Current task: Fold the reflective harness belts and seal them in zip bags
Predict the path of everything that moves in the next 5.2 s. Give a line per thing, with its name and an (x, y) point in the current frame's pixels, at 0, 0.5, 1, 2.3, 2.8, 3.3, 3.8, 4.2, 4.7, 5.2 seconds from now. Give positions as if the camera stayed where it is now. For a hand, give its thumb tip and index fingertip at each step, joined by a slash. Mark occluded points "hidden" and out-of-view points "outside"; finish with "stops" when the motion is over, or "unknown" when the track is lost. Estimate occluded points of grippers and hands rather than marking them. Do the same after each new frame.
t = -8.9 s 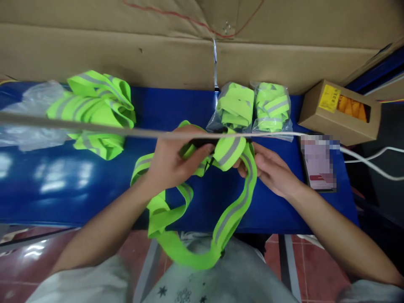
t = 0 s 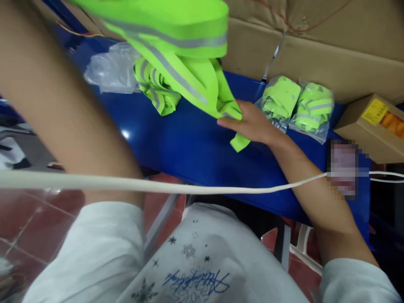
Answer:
neon green reflective harness belt: (180, 55) (184, 136) (227, 135) (231, 128) (231, 126) (233, 128) (238, 130) (236, 124) (240, 123) (241, 119)
right hand: (217, 120)/(219, 114) (244, 42)/(248, 42) (247, 76)/(234, 61) (233, 212)/(228, 190) (227, 200)/(224, 182) (236, 201)/(230, 185) (253, 201)/(247, 193) (258, 199)/(251, 192) (257, 203)/(252, 194) (249, 183)/(244, 182)

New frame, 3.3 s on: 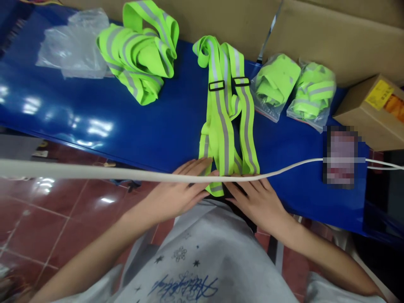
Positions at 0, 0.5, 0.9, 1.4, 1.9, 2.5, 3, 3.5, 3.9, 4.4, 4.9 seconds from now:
neon green reflective harness belt: (226, 118) (232, 120) (228, 113) (233, 111) (234, 107) (237, 105) (244, 118) (245, 119) (251, 130) (256, 122) (254, 125)
left hand: (208, 193)/(217, 174) (235, 201)/(250, 183) (254, 195)/(274, 168) (252, 166)/(269, 158) (253, 163)/(266, 157) (253, 158)/(268, 152) (254, 164)/(269, 158) (257, 155)/(268, 153) (260, 161)/(273, 160) (258, 152)/(272, 153) (260, 156)/(273, 153)
right hand: (231, 196)/(224, 180) (249, 196)/(242, 188) (254, 194)/(247, 186) (253, 199)/(248, 189) (245, 178)/(239, 176) (242, 187)/(239, 171) (237, 174)/(232, 170) (230, 200)/(232, 171) (238, 199)/(241, 184) (240, 177)/(241, 161) (231, 199)/(239, 166)

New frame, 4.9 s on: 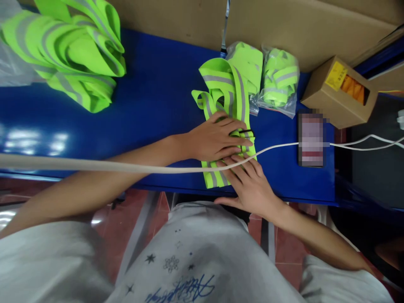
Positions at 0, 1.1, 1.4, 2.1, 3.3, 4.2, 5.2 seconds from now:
neon green reflective harness belt: (227, 120) (226, 116) (230, 139) (230, 139) (241, 136) (219, 131) (211, 126)
left hand: (238, 151)/(251, 146) (237, 142)/(246, 138) (232, 144)/(241, 139) (214, 199)/(213, 193) (224, 178)/(233, 167) (222, 162)/(218, 151) (231, 158)/(216, 133)
right hand: (215, 199)/(219, 165) (210, 161)/(227, 152) (214, 190)/(231, 177) (238, 178)/(227, 168) (227, 175)/(231, 157) (224, 166)/(218, 149) (216, 125)/(216, 125)

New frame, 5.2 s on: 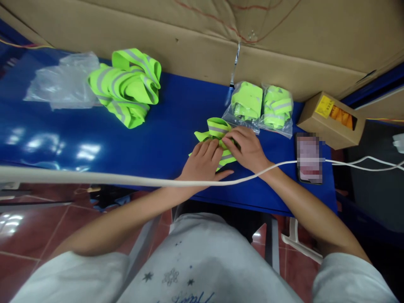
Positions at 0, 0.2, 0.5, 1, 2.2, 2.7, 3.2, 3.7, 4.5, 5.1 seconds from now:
neon green reflective harness belt: (219, 142) (222, 141) (221, 142) (225, 148) (231, 163) (237, 138) (232, 141) (235, 144) (232, 152) (238, 141)
clear plastic zip bag: hidden hidden hidden hidden hidden hidden hidden hidden (218, 95) (203, 97)
left hand: (235, 170)/(222, 148) (229, 159)/(221, 146) (230, 167)/(224, 141) (228, 138)/(222, 127) (239, 153)/(244, 133) (232, 136)/(228, 115) (217, 138)/(220, 115) unknown
right hand: (224, 142)/(223, 142) (222, 161)/(223, 141) (226, 156)/(223, 145) (225, 142)/(228, 143) (219, 169)/(223, 161) (230, 142)/(239, 128) (229, 146)/(237, 127) (229, 144)/(235, 128) (231, 154)/(229, 133) (233, 134)/(236, 131)

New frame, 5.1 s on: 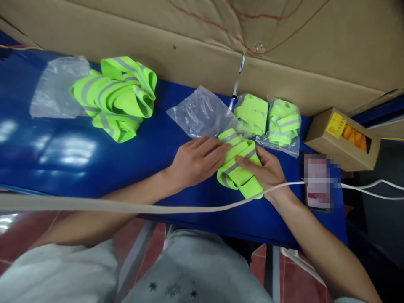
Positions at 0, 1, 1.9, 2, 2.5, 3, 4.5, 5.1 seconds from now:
neon green reflective harness belt: (240, 163) (243, 155) (242, 157) (240, 159) (238, 162) (234, 155) (236, 142) (238, 135)
clear plastic zip bag: (202, 114) (211, 108) (204, 128) (199, 131) (215, 110) (231, 118) (223, 132) (221, 118)
left hand: (224, 155)/(230, 148) (224, 156)/(233, 154) (222, 168)/(229, 167) (226, 171)/(228, 167) (230, 165)/(234, 160) (237, 153)/(238, 142) (241, 174)/(243, 155) (227, 154)/(223, 142)
right hand: (234, 157)/(238, 150) (242, 150)/(243, 138) (245, 150)/(242, 144) (241, 153)/(243, 147) (240, 153)/(253, 151) (241, 147)/(260, 146) (249, 147)/(245, 148) (243, 152)/(240, 146)

